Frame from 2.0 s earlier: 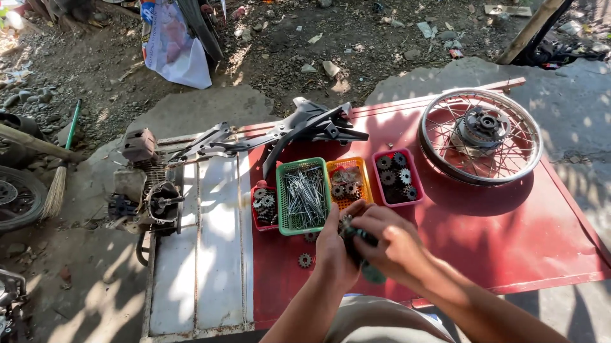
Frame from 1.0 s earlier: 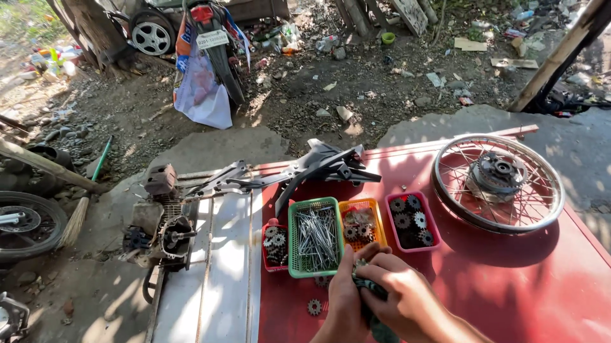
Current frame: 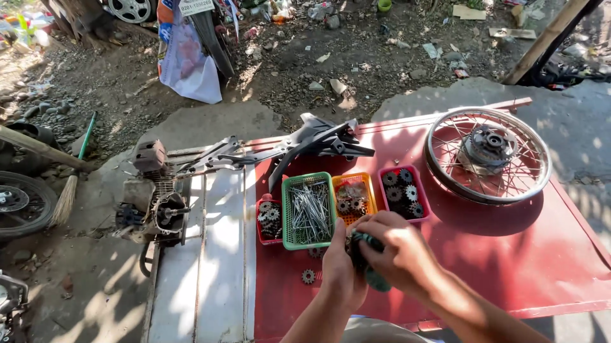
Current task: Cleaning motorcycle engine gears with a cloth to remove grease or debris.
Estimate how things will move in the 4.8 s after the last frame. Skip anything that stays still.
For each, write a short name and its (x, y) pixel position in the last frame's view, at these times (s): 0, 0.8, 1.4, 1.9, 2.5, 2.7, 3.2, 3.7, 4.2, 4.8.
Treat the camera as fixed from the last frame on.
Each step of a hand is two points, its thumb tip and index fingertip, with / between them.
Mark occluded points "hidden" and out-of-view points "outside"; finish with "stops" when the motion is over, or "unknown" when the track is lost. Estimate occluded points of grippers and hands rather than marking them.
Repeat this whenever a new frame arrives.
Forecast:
green cleaning cloth: (368, 261) (363, 272) (370, 255) (363, 274) (365, 270) (389, 274) (364, 271) (366, 252) (367, 279) (371, 260)
left hand: (337, 222)/(372, 218) (334, 222)/(365, 218) (336, 221)/(370, 216) (330, 215)/(365, 211) (339, 223)/(363, 211) (360, 237)/(375, 215) (332, 221)/(358, 212) (339, 225)/(365, 214) (333, 220)/(363, 212) (347, 228)/(368, 217)
right hand: (363, 248)/(355, 231) (354, 259)/(347, 244) (365, 241)/(359, 229) (354, 262)/(347, 245) (355, 257)/(349, 242) (365, 245)/(361, 253) (356, 272)/(347, 248) (365, 243)/(358, 224) (359, 271)/(348, 249) (367, 253)/(359, 235)

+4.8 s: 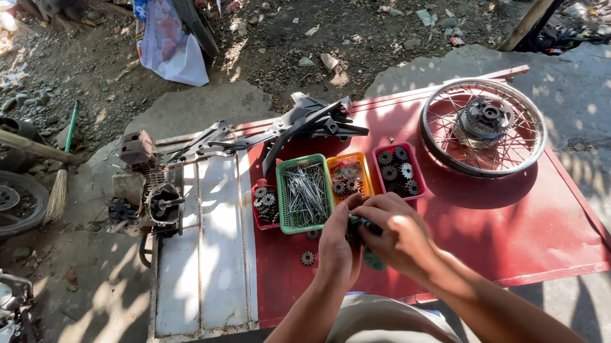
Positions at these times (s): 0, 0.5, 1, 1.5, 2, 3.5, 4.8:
green cleaning cloth: (367, 240) (358, 260) (364, 259) (370, 270) (365, 246) (342, 284) (346, 274)
small metal sprocket gear: (351, 229) (348, 215) (348, 219) (341, 218) (353, 200) (320, 196) (320, 196)
left hand: (341, 208)/(363, 196) (333, 209)/(348, 196) (333, 216)/(350, 208) (326, 225)/(336, 219) (356, 228)/(353, 218) (325, 276)/(326, 273) (325, 258)/(341, 262)
right hand: (362, 233)/(353, 215) (348, 257)/(338, 235) (359, 257)/(347, 239) (363, 255)/(354, 248) (364, 227)/(363, 225) (338, 268)/(342, 266) (341, 278)/(339, 275)

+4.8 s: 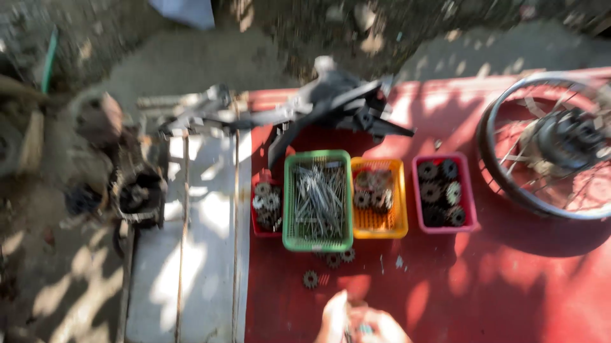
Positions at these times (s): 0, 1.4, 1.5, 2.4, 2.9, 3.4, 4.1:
green cleaning cloth: (364, 330) outside outside outside outside outside outside
small dark metal sprocket gear: hidden (393, 324) (379, 332) (392, 335) outside (391, 334) (389, 339)
left hand: (340, 292)/(358, 299) (371, 310)/(415, 298) (353, 303)/(397, 290) (367, 314)/(419, 311) (374, 320)/(400, 308) (375, 315)/(413, 305) (362, 314)/(389, 289)
right hand: (357, 335)/(355, 327) outside outside outside outside outside outside

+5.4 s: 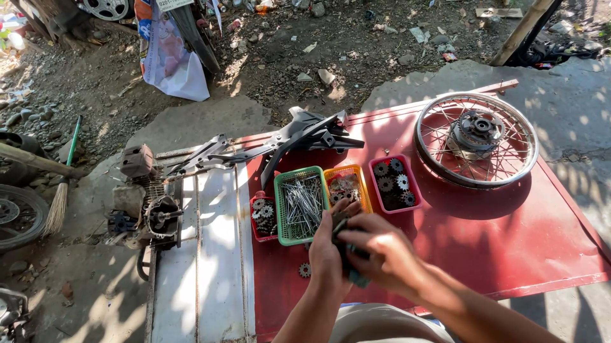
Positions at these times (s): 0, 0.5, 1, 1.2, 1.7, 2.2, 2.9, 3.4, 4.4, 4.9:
green cleaning cloth: (353, 259) (357, 231) (350, 244) (357, 232) (353, 247) (360, 249) (358, 269) (357, 245) (360, 256) (361, 260)
left hand: (324, 212)/(346, 200) (334, 216)/(352, 200) (328, 211)/(347, 200) (337, 214)/(358, 202) (331, 210)/(347, 196) (325, 207)/(351, 197) (318, 209)/(341, 197) (328, 213)/(349, 200) (302, 215)/(344, 196) (311, 225)/(343, 214)
right hand: (349, 255)/(340, 234) (358, 225)/(352, 210) (342, 248)/(336, 229) (356, 222)/(352, 209) (347, 248)/(337, 229) (359, 246)/(349, 227) (350, 266)/(337, 245) (355, 251)/(344, 228) (354, 248)/(343, 234) (353, 247)/(341, 238)

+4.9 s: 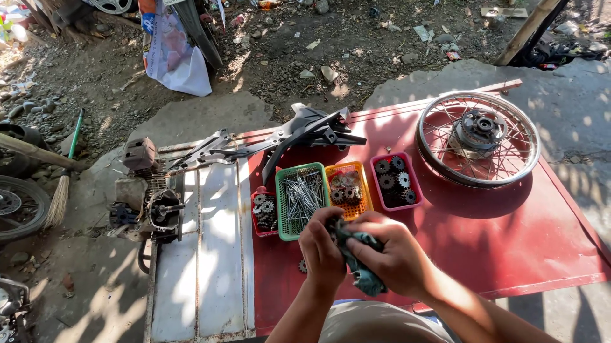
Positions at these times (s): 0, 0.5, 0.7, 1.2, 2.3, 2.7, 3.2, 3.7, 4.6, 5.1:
green cleaning cloth: (361, 259) (358, 258) (364, 258) (365, 255) (367, 248) (362, 255) (363, 258) (361, 258) (382, 229) (370, 256)
small dark metal sprocket gear: (334, 227) (339, 228) (340, 228) (339, 230) (339, 236) (341, 234) (340, 235) (338, 235) (340, 241) (339, 241)
left hand: (312, 224)/(343, 213) (314, 226)/(348, 216) (308, 215)/(351, 216) (309, 208)/(352, 209) (327, 212)/(340, 211) (328, 212)/(343, 209) (325, 212)/(341, 218) (322, 215)/(342, 216) (320, 217)/(333, 228) (319, 218)/(334, 229)
right hand: (353, 247)/(341, 237) (353, 254)/(337, 237) (358, 249)/(346, 235) (359, 251)/(347, 239) (366, 248)/(354, 224) (355, 259)/(342, 240) (361, 267)/(345, 244) (359, 266)/(341, 248) (382, 235)/(371, 218) (365, 259)/(350, 241)

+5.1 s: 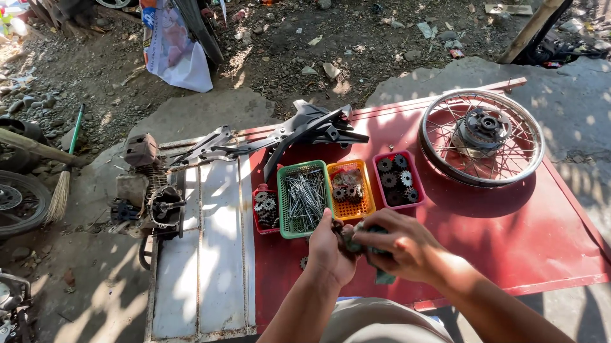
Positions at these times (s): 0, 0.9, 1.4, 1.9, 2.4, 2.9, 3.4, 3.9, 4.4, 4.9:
green cleaning cloth: (373, 252) (352, 265) (371, 252) (372, 251) (379, 251) (358, 236) (358, 254) (373, 245) (369, 251) (373, 252)
small dark metal sprocket gear: (342, 235) (324, 227) (331, 221) (338, 226) (342, 223) (337, 224) hidden hidden hidden hidden
left hand: (322, 212)/(337, 223) (304, 215)/(321, 214) (309, 206)/(332, 202) (323, 208)/(345, 211) (326, 209)/(352, 218) (307, 206)/(357, 199) (329, 238)/(359, 218) (342, 229)/(357, 218) (341, 228)/(354, 225) (338, 225)/(352, 218)
right hand: (368, 254)/(354, 236) (350, 259)/(333, 241) (368, 243)/(353, 229) (368, 236)/(355, 229) (376, 241)/(361, 227) (360, 247)/(352, 222) (352, 250)/(340, 234) (369, 235)/(358, 224) (360, 243)/(346, 229) (367, 242)/(354, 234)

